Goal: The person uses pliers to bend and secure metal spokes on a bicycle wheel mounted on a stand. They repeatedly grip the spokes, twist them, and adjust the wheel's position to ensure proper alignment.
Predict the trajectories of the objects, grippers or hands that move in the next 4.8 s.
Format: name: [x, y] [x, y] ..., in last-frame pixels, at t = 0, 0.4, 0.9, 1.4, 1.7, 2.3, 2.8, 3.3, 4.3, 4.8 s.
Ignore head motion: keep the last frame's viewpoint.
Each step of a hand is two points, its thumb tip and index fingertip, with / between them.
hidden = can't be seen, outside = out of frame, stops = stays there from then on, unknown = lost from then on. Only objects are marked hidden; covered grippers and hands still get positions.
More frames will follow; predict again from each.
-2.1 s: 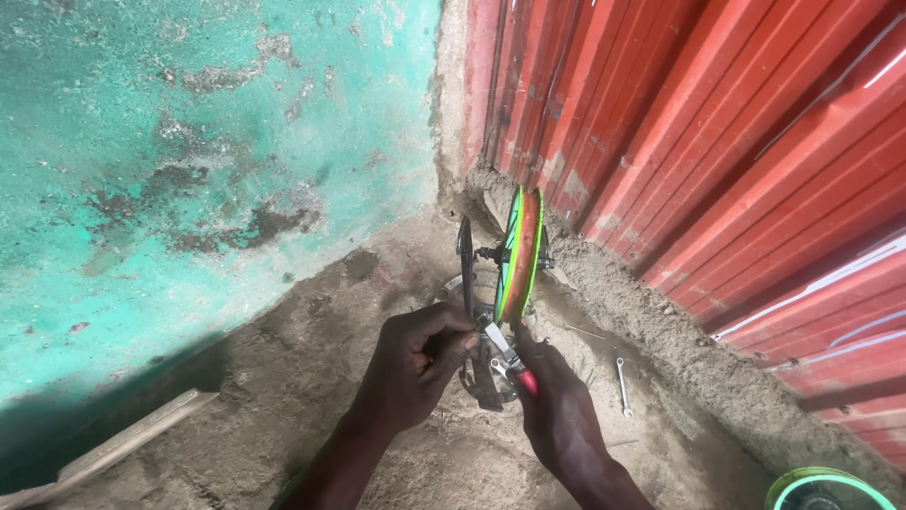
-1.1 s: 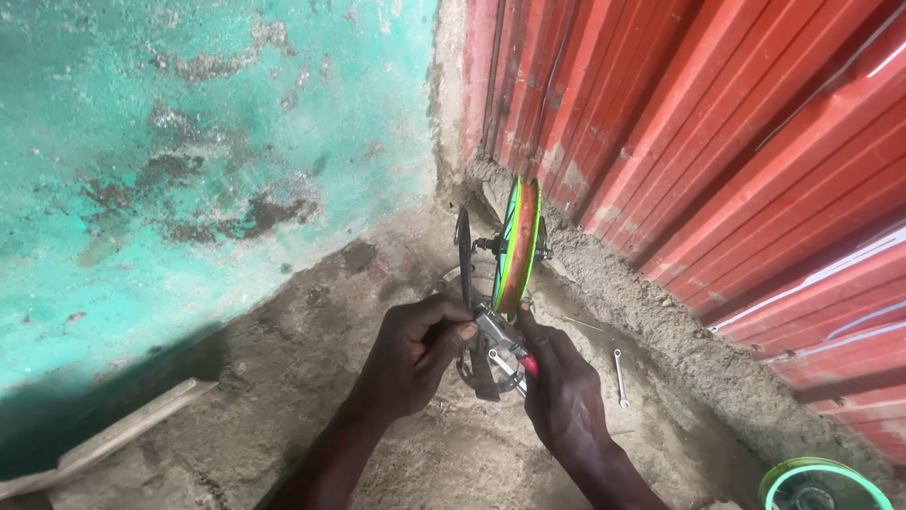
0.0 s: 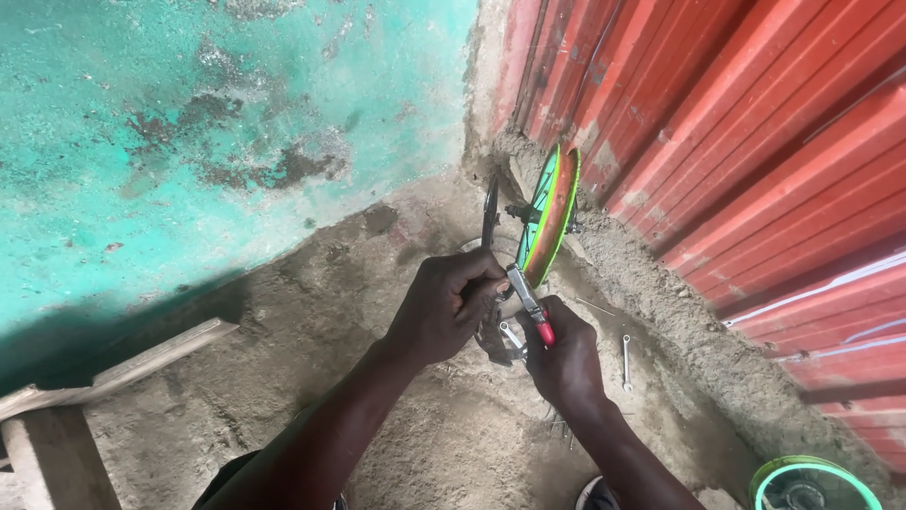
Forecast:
red-handled pliers: [532, 307] [531, 308] [529, 307] [588, 288] [525, 303] [537, 304] stops
thin metal spoke: [504, 279] [499, 277] [498, 275] [488, 258] [496, 263] [507, 273] stops
left hand: [500, 280]/[494, 297] [495, 289]/[496, 290] [494, 297]/[501, 283] [483, 277]/[490, 267] [494, 278]/[496, 271] [500, 283]/[507, 283] stops
right hand: [523, 319]/[527, 321] [533, 341]/[524, 341] [531, 333]/[533, 292] [562, 314]/[546, 310] [525, 331]/[523, 326] [540, 327]/[539, 280] [539, 326]/[538, 287] [539, 323]/[543, 280] [536, 323]/[541, 289] [535, 323]/[547, 280]

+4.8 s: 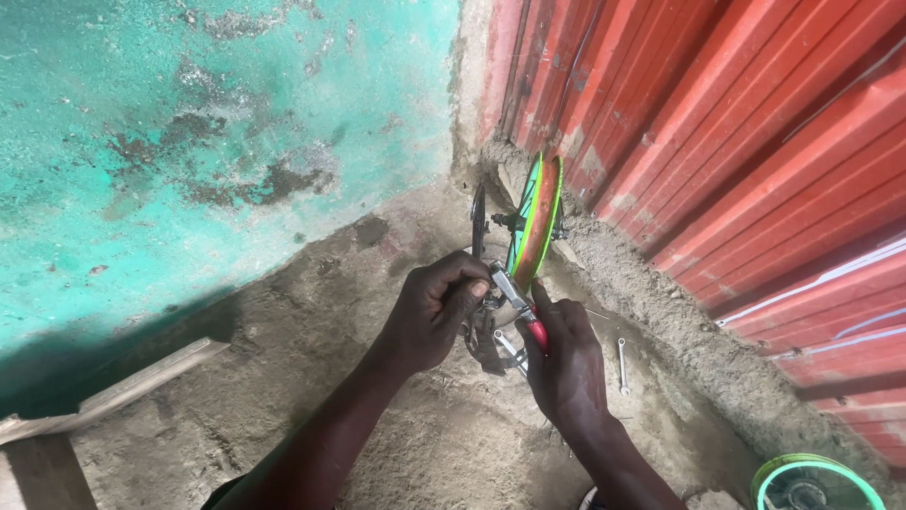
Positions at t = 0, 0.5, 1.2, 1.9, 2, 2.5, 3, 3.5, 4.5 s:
red-handled pliers: [522, 309] [522, 308] [524, 310] [523, 312] [524, 312] [521, 311] [521, 308] [523, 310] [634, 247]
thin metal spoke: [488, 280] [486, 278] [491, 283] [489, 283] [490, 282] [488, 281] [489, 279] [487, 282] [507, 279]
left hand: [483, 290]/[487, 294] [481, 286]/[485, 291] [484, 292]/[488, 297] [485, 291]/[484, 298] [485, 290]/[484, 297] [483, 287]/[483, 296] [487, 287]/[493, 288] [479, 296]/[487, 286] [507, 280]/[501, 265]
right hand: [524, 328]/[534, 283] [525, 328]/[531, 287] [519, 330]/[523, 323] [514, 333]/[514, 330] [515, 333]/[516, 331] [514, 331]/[513, 332] [518, 324]/[521, 325] [514, 335]/[516, 340] [597, 248]/[595, 249]

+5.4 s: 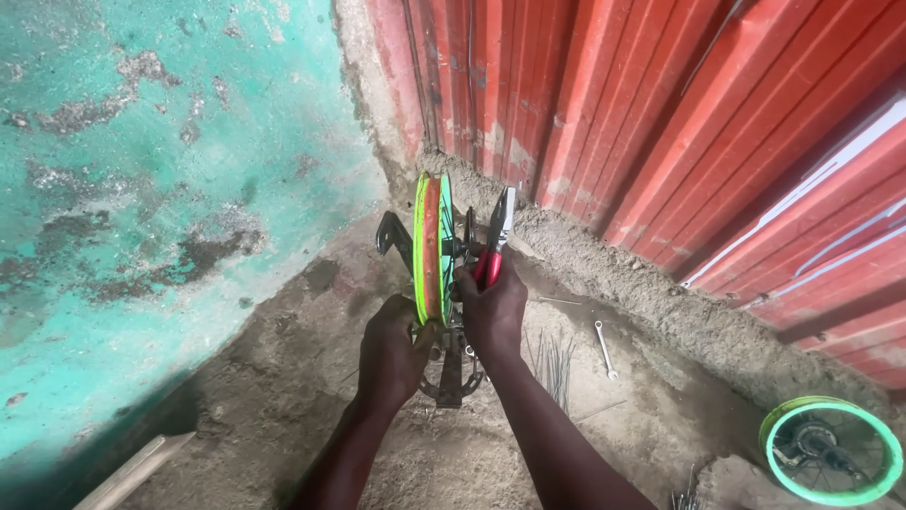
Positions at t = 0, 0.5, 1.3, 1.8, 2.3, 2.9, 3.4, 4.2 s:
red-handled pliers: [495, 248] [485, 254] [490, 255] [490, 251] [494, 254] [514, 256] [536, 295] [439, 395]
thin metal spoke: hidden hidden [377, 316] [372, 316] [293, 292] [406, 300] [380, 305] [373, 386]
left hand: [433, 329]/[423, 325] [439, 328]/[429, 320] [375, 333]/[373, 307] [367, 333]/[372, 319] [305, 292]/[305, 292] [399, 308]/[420, 294] [370, 307]/[386, 304] [369, 391]/[375, 363]
right hand: [462, 273]/[473, 260] [451, 285]/[458, 272] [458, 283]/[464, 276] [459, 283]/[465, 280] [459, 284]/[465, 270] [466, 284]/[474, 264] [502, 310]/[501, 309] [406, 400]/[400, 403]

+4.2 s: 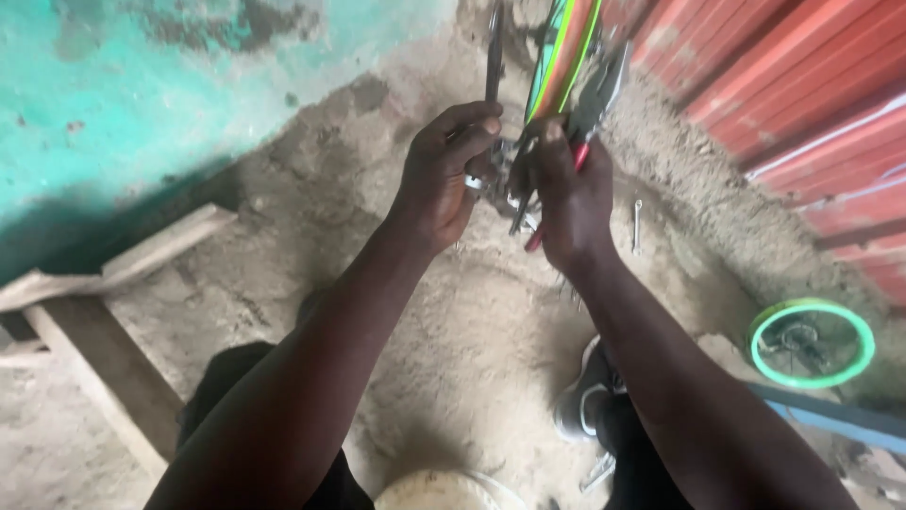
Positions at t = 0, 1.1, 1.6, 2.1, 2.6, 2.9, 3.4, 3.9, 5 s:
red-handled pliers: [583, 130] [468, 328] [451, 328] [443, 269] [451, 240] [492, 238] [610, 139] [615, 99] [585, 102]
thin metal spoke: [495, 125] [420, 385] [425, 320] [430, 243] [430, 204] [458, 180] [536, 82] hidden hidden
neon green bicycle wheel with rusty rim channel: [563, 57] [563, 57] [563, 57] [563, 57] [563, 57] [563, 57] [563, 57] [563, 57] [565, 0]
left hand: [498, 122]/[497, 105] [419, 331]/[417, 333] [429, 310]/[426, 318] [423, 234]/[423, 240] [431, 209]/[429, 213] [462, 184]/[460, 185] [537, 84]/[537, 83] [560, 75]/[552, 59] [555, 72]/[555, 54]
right hand: [553, 123]/[528, 142] [449, 303]/[446, 307] [435, 310]/[438, 314] [433, 245]/[432, 249] [431, 215]/[433, 217] [467, 215]/[467, 212] [586, 91]/[589, 79] [600, 52]/[596, 46] [569, 61]/[564, 53]

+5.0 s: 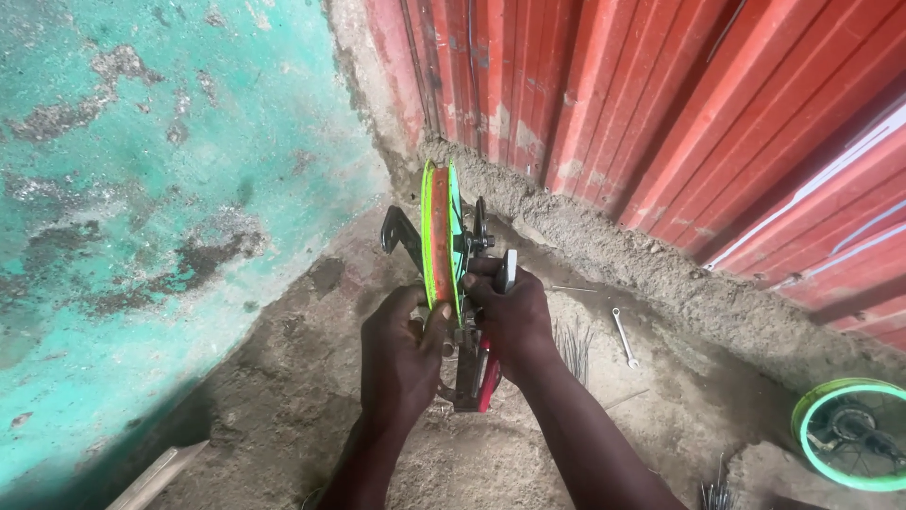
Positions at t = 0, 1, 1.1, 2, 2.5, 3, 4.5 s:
red-handled pliers: [500, 315] [499, 314] [498, 314] [503, 311] [532, 300] [535, 396] [467, 356]
thin metal spoke: hidden hidden hidden hidden [447, 321] [463, 370] [384, 344]
left hand: [449, 314]/[443, 298] [451, 331]/[453, 309] [451, 332]/[449, 305] [461, 334]/[467, 325] [448, 338]/[439, 326] [466, 374]/[469, 355] [386, 358]/[386, 356]
right hand: [470, 282]/[465, 273] [465, 286]/[462, 282] [465, 287]/[461, 283] [478, 268]/[471, 269] [509, 253]/[502, 256] [479, 365]/[482, 369] [482, 397]/[482, 390]

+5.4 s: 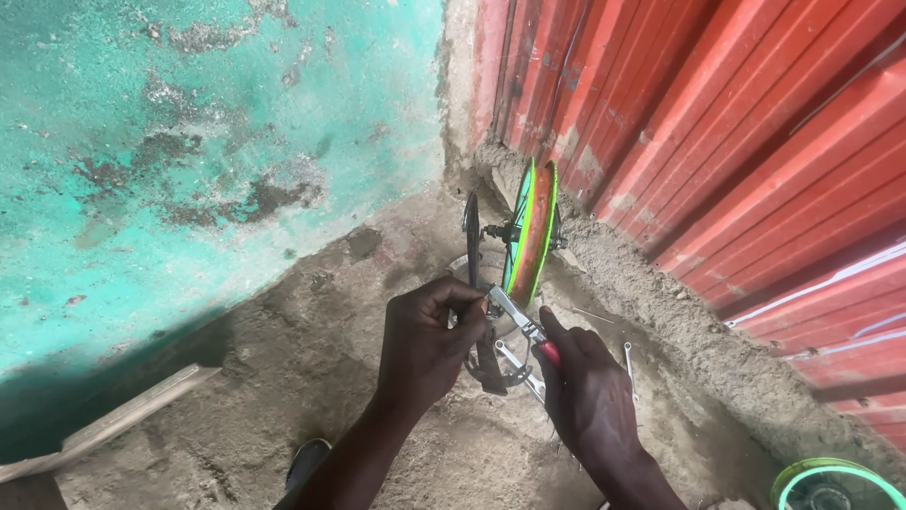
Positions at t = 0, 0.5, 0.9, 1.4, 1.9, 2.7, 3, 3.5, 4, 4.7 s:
red-handled pliers: [531, 330] [530, 330] [528, 332] [525, 346] [521, 383] [525, 384] [538, 370] [540, 346] stops
thin metal spoke: [486, 299] [485, 298] [485, 300] [488, 305] [489, 323] [493, 317] [481, 302] [500, 312] stops
left hand: [485, 316]/[491, 310] [485, 315]/[490, 307] [483, 319]/[489, 305] [484, 313]/[488, 313] [487, 333]/[483, 337] [486, 331]/[486, 333] [477, 321]/[480, 316] [493, 333]/[498, 324] [495, 333]/[498, 327] [498, 335]/[497, 342]
right hand: [544, 353]/[546, 316] [541, 356]/[544, 316] [539, 354]/[543, 317] [530, 370]/[535, 378] [510, 427]/[511, 443] [528, 428]/[501, 443] [537, 397]/[516, 407] [542, 370]/[557, 317] stops

